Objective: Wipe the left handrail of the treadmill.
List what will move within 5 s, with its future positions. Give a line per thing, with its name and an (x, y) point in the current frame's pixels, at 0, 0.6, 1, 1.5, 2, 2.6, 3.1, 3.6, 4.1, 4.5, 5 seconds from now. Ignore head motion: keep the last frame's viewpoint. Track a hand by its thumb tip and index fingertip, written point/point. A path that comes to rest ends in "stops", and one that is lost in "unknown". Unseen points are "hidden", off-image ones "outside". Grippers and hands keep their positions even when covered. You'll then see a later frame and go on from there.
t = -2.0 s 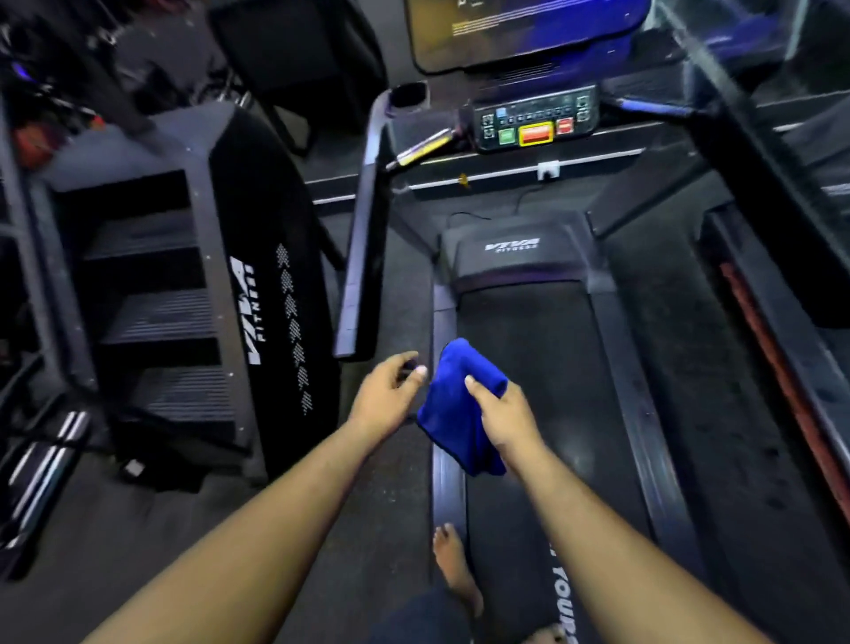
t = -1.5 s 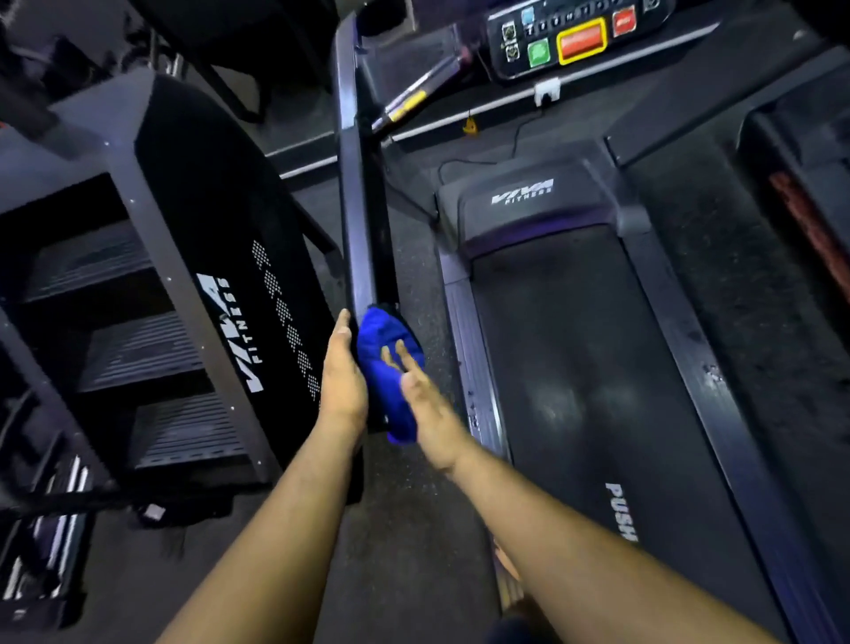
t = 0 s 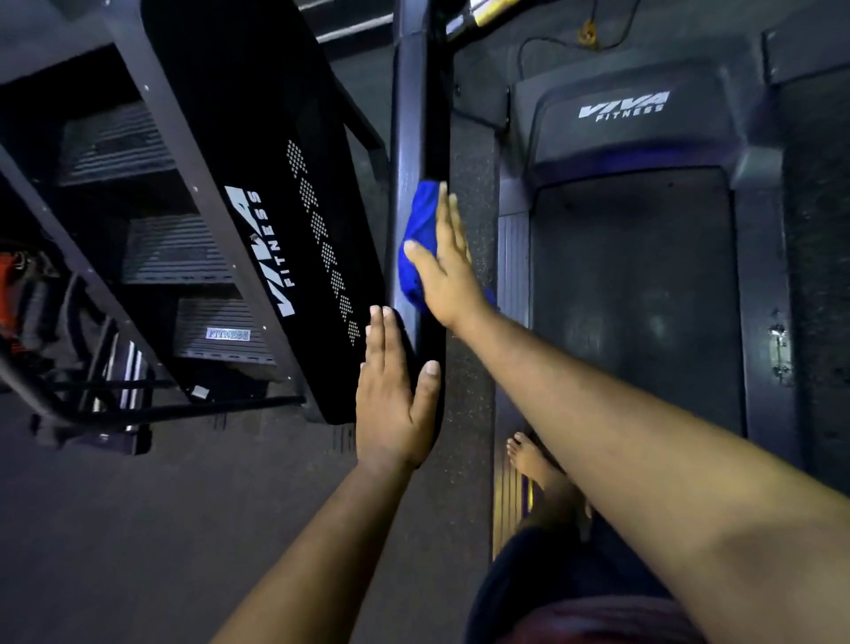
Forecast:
blue cleaning cloth: (428, 244) (434, 189) (436, 119) (436, 65) (431, 129) (436, 125) (433, 102) (429, 162) (421, 262) (441, 369) (598, 317)
left hand: (426, 358)/(385, 313) (423, 215)/(389, 183) (438, 159)/(394, 137) (427, 147)/(371, 133) (403, 142)/(362, 141) (411, 147)/(378, 144) (389, 161)/(362, 161) (380, 311)/(357, 284) (377, 357)/(360, 315) (407, 380)/(378, 330) (651, 377)/(593, 269)
right hand: (411, 244)/(446, 195) (405, 216)/(431, 162) (428, 124)/(449, 97) (395, 96)/(383, 72) (393, 162)/(380, 130) (422, 111)/(447, 89) (390, 113)/(386, 63) (381, 176)/(372, 130) (394, 268)/(415, 208) (433, 395)/(431, 347) (633, 282)/(568, 280)

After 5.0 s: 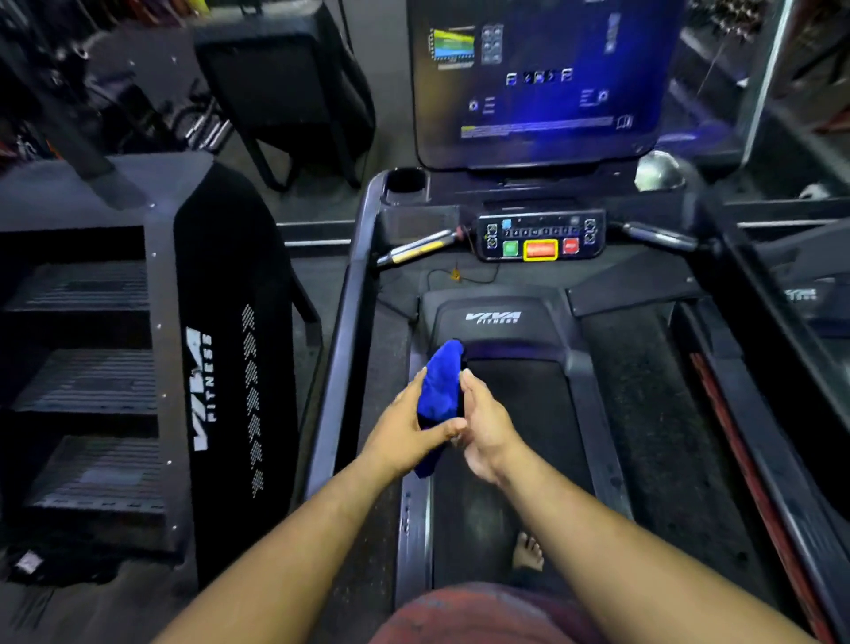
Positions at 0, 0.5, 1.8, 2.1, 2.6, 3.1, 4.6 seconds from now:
blue cleaning cloth: (441, 396) (554, 342) (631, 236) (640, 225) (649, 240) (660, 240) (702, 257)
left hand: (464, 422)/(440, 374) (547, 305)/(552, 296) (616, 204)/(610, 195) (612, 207)/(616, 192) (617, 210)/(621, 191) (622, 207)/(622, 194) (724, 221)/(715, 255)
right hand: (454, 376)/(427, 378) (567, 297)/(573, 285) (623, 211)/(626, 223) (624, 226)/(629, 230) (651, 221)/(653, 229) (656, 225)/(667, 228) (698, 246)/(706, 246)

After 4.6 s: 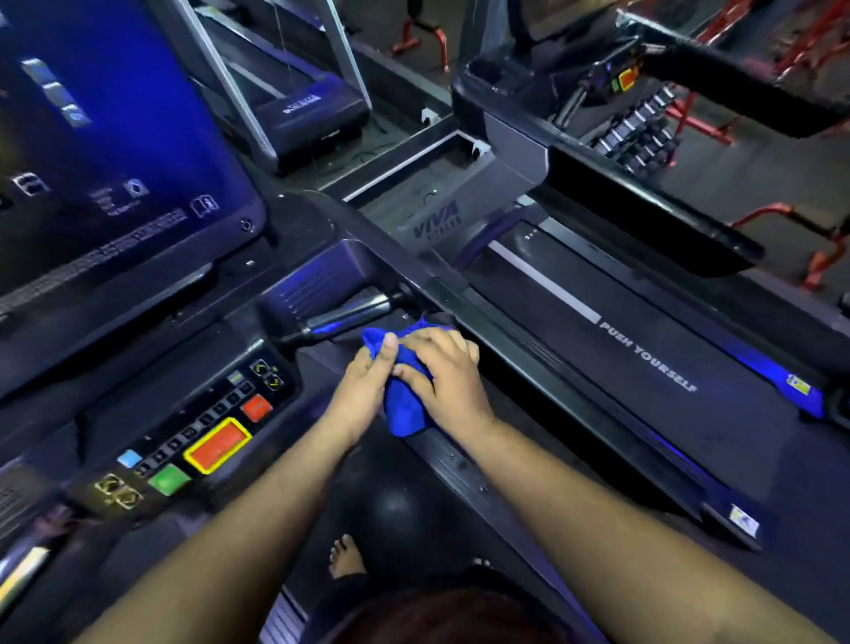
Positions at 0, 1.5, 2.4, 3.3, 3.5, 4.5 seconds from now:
blue cleaning cloth: (405, 374) (521, 369) (423, 290) (455, 333) (460, 322) (452, 328)
left hand: (399, 333)/(414, 349) (472, 364)/(467, 324) (397, 311)/(389, 264) (384, 326)/(388, 270) (379, 328)/(390, 273) (393, 327)/(399, 270)
right hand: (393, 369)/(400, 348) (508, 381)/(509, 335) (410, 297)/(412, 256) (445, 356)/(423, 335) (453, 369)/(431, 350) (467, 370)/(443, 348)

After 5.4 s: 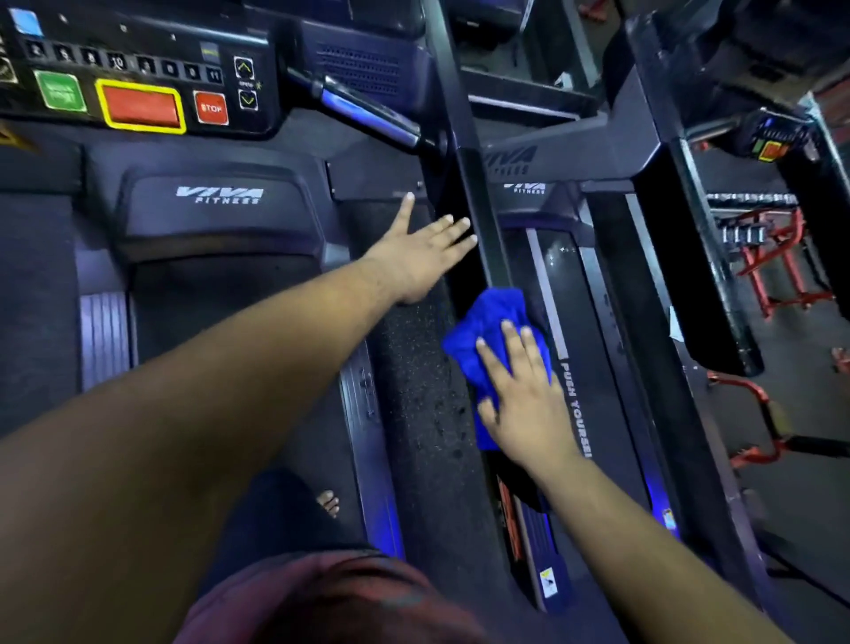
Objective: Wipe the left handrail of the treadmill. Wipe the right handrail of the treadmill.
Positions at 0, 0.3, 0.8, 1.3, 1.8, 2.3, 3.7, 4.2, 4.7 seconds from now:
blue cleaning cloth: (497, 356) (485, 301) (489, 318) (490, 362) (508, 449) (532, 467) (516, 389) (548, 492) (604, 616)
left hand: (412, 267)/(470, 228) (412, 261)/(467, 221) (406, 242)/(470, 202) (428, 287)/(488, 250) (440, 361)/(490, 310) (475, 401)/(508, 348) (478, 364)/(483, 347) (555, 500)/(525, 485) (616, 627)/(629, 605)
right hand: (486, 407)/(483, 342) (471, 340)/(469, 286) (447, 353)/(442, 319) (477, 412)/(479, 358) (493, 496)/(488, 459) (517, 510)/(528, 448) (500, 403)/(515, 343) (538, 518)/(538, 464) (619, 604)/(610, 557)

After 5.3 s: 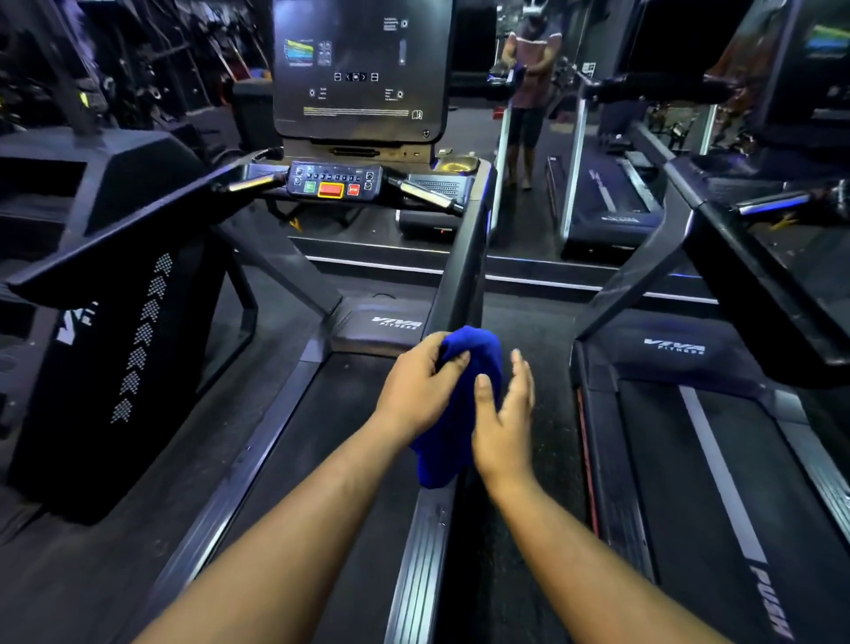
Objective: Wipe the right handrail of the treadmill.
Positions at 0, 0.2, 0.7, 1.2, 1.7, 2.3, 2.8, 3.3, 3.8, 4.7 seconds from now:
blue cleaning cloth: (456, 402) (457, 346) (467, 313) (470, 288) (465, 336) (459, 303) (458, 309) (467, 285) (468, 302) (466, 257)
left hand: (466, 350)/(468, 344) (456, 299)/(456, 304) (470, 276)/(468, 284) (456, 276)/(426, 272) (456, 279)/(430, 273) (447, 275)/(418, 259) (458, 276)/(423, 261) (487, 280)/(444, 266) (496, 270)/(445, 257) (485, 261)/(431, 243)
right hand: (476, 373)/(510, 349) (450, 325)/(474, 302) (467, 302)/(472, 282) (461, 289)/(471, 268) (469, 323)/(467, 312) (447, 289)/(455, 273) (451, 284)/(447, 265) (462, 272)/(462, 253) (477, 274)/(481, 271) (452, 236)/(445, 233)

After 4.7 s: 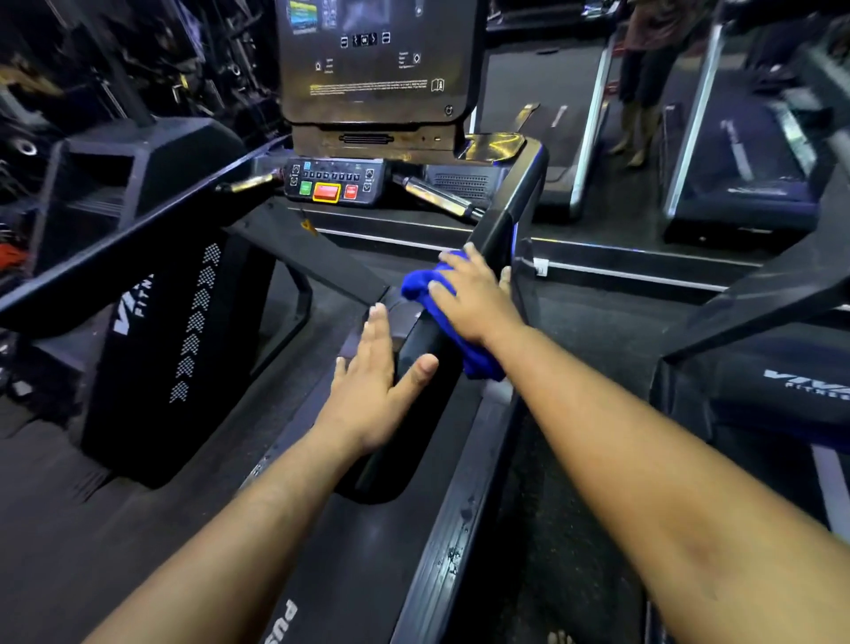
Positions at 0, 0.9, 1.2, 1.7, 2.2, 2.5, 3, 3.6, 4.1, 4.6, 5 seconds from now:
blue cleaning cloth: (454, 308) (489, 261) (492, 294) (477, 324) (489, 262) (502, 240) (485, 266) (447, 336) (384, 492) outside outside
left hand: (433, 360)/(380, 305) (502, 283)/(454, 252) (501, 283)/(455, 250) (495, 282)/(453, 248) (495, 285)/(447, 246) (500, 281)/(448, 246) (495, 280)/(440, 244) (422, 388)/(376, 331) (332, 467)/(352, 419) (453, 637)/(470, 625) outside
right hand: (429, 282)/(430, 270) (485, 231)/(482, 212) (483, 280)/(504, 262) (473, 298)/(488, 277) (469, 243)/(461, 227) (471, 232)/(467, 214) (461, 253)/(453, 236) (428, 319)/(424, 293) (355, 478)/(351, 429) outside/(496, 557) outside

